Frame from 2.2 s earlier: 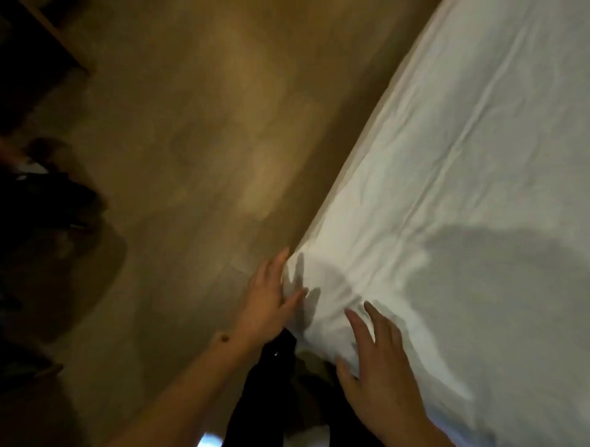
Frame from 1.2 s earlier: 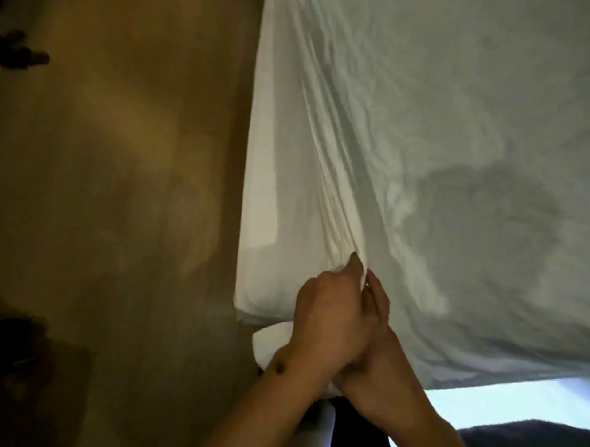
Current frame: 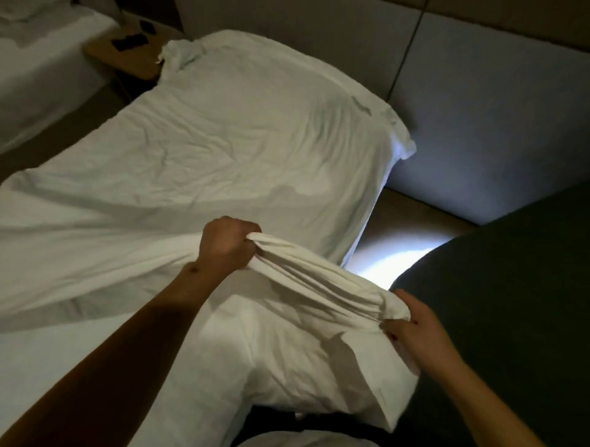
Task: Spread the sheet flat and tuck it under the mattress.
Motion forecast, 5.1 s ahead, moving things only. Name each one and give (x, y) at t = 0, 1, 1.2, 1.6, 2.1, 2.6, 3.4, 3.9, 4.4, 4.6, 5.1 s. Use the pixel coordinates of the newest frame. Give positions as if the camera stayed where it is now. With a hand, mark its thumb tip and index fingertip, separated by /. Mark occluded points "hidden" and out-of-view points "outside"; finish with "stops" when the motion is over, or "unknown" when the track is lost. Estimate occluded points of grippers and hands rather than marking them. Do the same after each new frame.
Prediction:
white duvet with a dark stripe: (235, 175) (350, 127) (350, 127) (350, 127) (350, 127) (291, 260) (325, 254) (336, 252) (327, 231) (325, 228) (339, 228)
left hand: (251, 245)/(259, 244) (361, 216)/(353, 194) (350, 239)/(340, 216) (334, 326)/(310, 304) (334, 372)/(312, 356) (304, 382)/(303, 358) (342, 400)/(325, 369) (345, 386)/(330, 362) (313, 337)/(288, 353) (318, 338)/(291, 353) (320, 350)/(306, 352)
right hand: (383, 322)/(384, 319) (413, 224)/(418, 215) (406, 232)/(408, 222) (372, 266)/(368, 253) (347, 327)/(338, 305) (332, 326)/(326, 307) (366, 293)/(354, 286) (383, 293)/(370, 290) (364, 249)/(372, 228) (365, 246)/(366, 232) (400, 198)/(398, 194)

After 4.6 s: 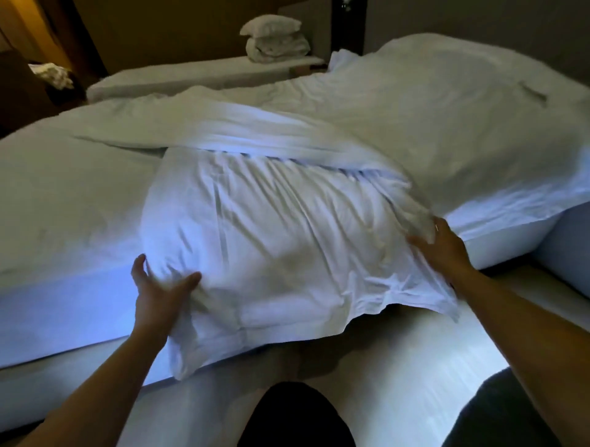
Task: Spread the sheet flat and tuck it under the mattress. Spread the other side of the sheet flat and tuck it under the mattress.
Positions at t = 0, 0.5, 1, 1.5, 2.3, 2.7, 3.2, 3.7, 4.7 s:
white duvet with a dark stripe: (341, 152) (358, 151) (329, 152) stops
left hand: (202, 274)/(150, 256) (181, 282)/(160, 262) (206, 290)/(177, 262) (197, 235)/(189, 197) unknown
right hand: (408, 236)/(428, 223) (517, 131)/(518, 131) (385, 213)/(417, 185) (308, 204)/(324, 178) unknown

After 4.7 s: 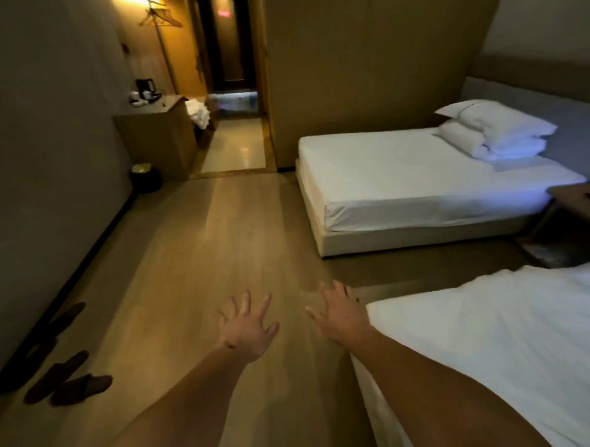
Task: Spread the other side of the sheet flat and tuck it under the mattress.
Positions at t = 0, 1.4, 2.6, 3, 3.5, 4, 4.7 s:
white duvet with a dark stripe: (544, 332) (544, 332) (544, 332) outside outside outside outside
left hand: (279, 319)/(267, 290) (464, 186)/(476, 185) (490, 321)/(521, 336) (494, 328)/(513, 345) (574, 254)/outside outside outside
right hand: (308, 305)/(322, 284) (474, 211)/(489, 220) (494, 344)/(494, 369) (489, 342)/(480, 354) (557, 249)/(557, 254) (545, 218)/(554, 233) (567, 215)/(571, 223)

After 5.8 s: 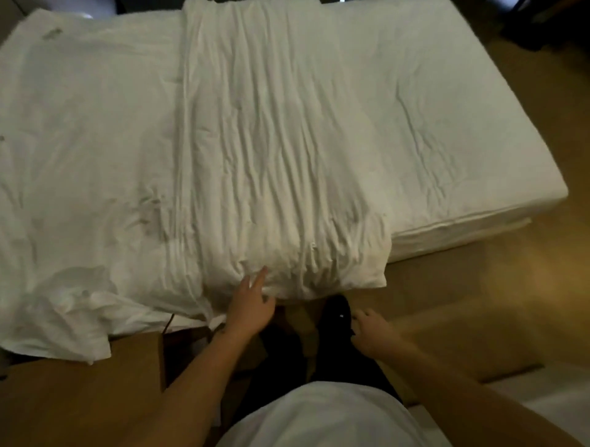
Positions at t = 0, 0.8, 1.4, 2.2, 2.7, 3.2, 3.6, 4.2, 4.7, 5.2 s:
white duvet with a dark stripe: (198, 157) (290, 189) (294, 195) (258, 226) (206, 179) (206, 179) (206, 179) (206, 179) (164, 173) (161, 168)
left hand: (273, 295)/(264, 266) (374, 247)/(383, 224) (379, 260)/(385, 235) (266, 265)/(257, 250) (282, 308)/(272, 289) (268, 269)/(253, 244) (198, 314)/(175, 285) (49, 345)/(18, 347) (32, 328)/(16, 343) outside
right hand: (351, 336)/(353, 319) (369, 271)/(380, 267) (391, 299)/(392, 297) (314, 266)/(317, 244) (303, 297)/(305, 273) (301, 253)/(309, 223) (267, 275)/(273, 237) (106, 309)/(111, 274) (76, 312)/(28, 306) (71, 305)/(62, 309)

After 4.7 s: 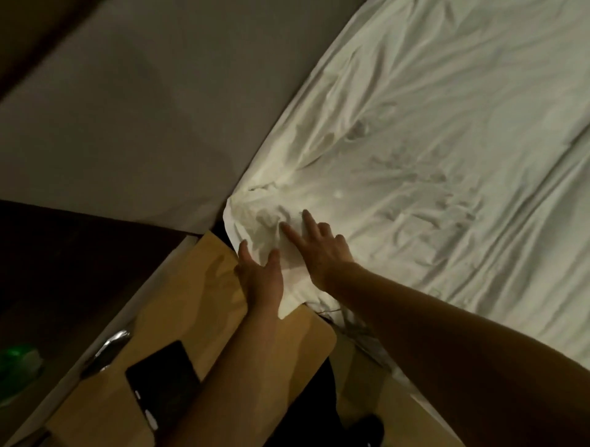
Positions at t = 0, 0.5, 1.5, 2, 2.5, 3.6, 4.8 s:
white duvet with a dark stripe: (461, 166) (504, 181) outside outside outside (576, 421) (535, 347)
left hand: (275, 247)/(246, 238) (289, 231)/(245, 246) outside outside outside outside outside
right hand: (314, 265)/(288, 219) (375, 314)/(361, 308) outside outside outside outside outside

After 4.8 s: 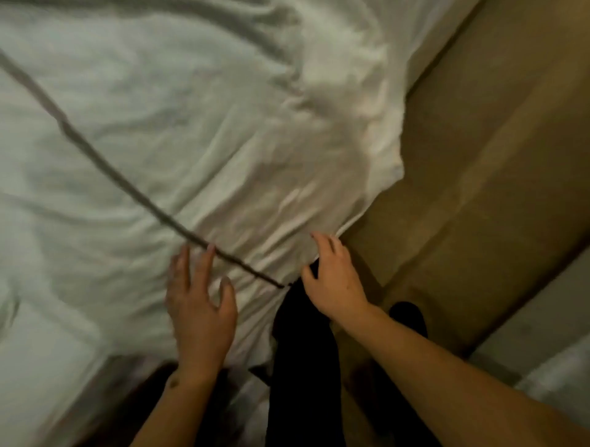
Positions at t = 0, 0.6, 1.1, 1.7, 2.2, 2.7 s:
white duvet with a dark stripe: (194, 138) (194, 138) (247, 207) (240, 253) (216, 237) (216, 237)
left hand: (225, 278)/(212, 247) (225, 394)/(200, 385) (233, 354)/(194, 336) (247, 378)/(213, 351) (213, 357)/(182, 352) (150, 266)/(120, 253)
right hand: (301, 262)/(311, 230) (286, 359)/(282, 329) (260, 338)/(270, 318) (276, 396)/(270, 391) (294, 348)/(300, 325) (169, 223)/(170, 198)

